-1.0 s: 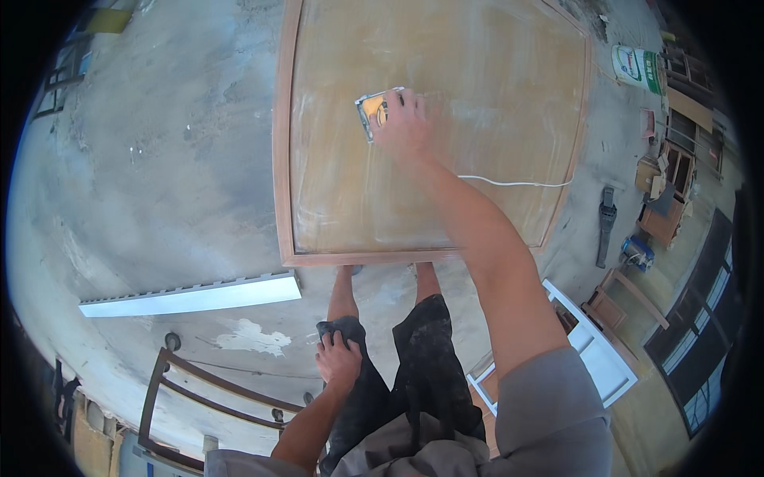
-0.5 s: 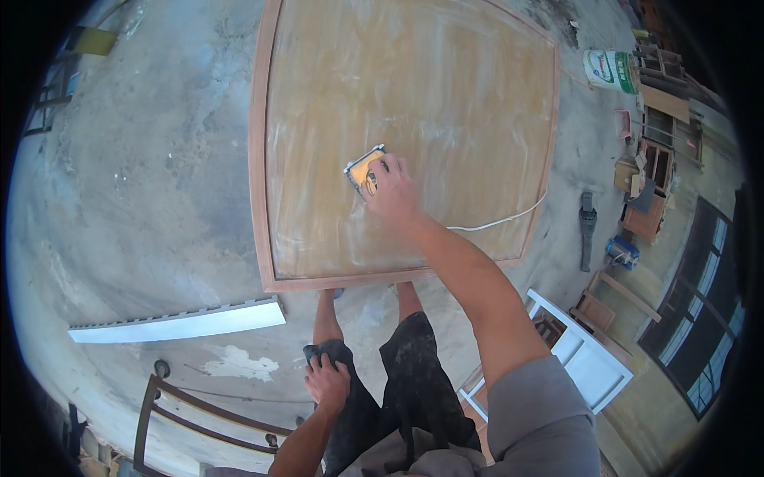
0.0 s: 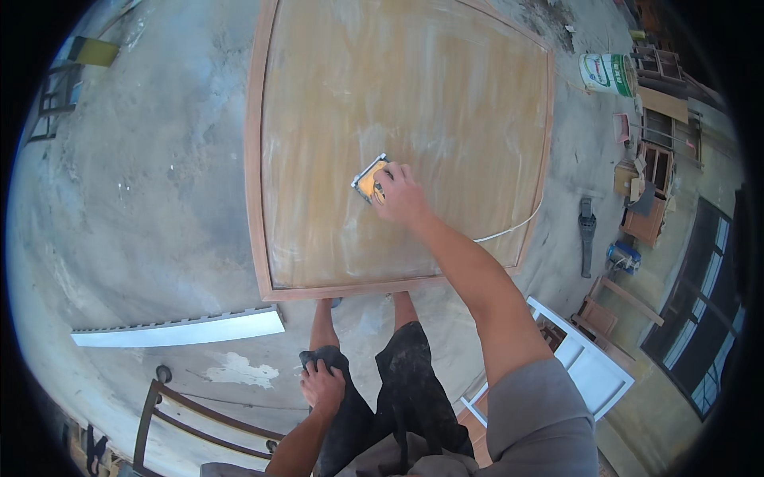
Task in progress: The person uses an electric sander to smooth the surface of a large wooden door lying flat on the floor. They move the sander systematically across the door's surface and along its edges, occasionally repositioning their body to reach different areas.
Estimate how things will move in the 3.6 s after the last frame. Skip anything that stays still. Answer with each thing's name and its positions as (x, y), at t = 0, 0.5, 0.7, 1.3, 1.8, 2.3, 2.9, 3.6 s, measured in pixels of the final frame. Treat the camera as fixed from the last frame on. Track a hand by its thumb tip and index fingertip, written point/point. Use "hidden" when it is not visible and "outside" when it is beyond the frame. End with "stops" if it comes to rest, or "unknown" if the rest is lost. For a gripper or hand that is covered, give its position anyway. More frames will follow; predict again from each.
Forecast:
yellow electric palm sander: (375, 181) (372, 165) (375, 142) (389, 145) (404, 129) (389, 237) (414, 187) (428, 247)
right hand: (376, 197)/(376, 173) (374, 175)/(374, 152) (376, 154)/(378, 132) (388, 153)/(397, 135) (402, 132)/(414, 114) (383, 253)/(391, 238) (408, 194)/(422, 179) (417, 258)/(430, 246)

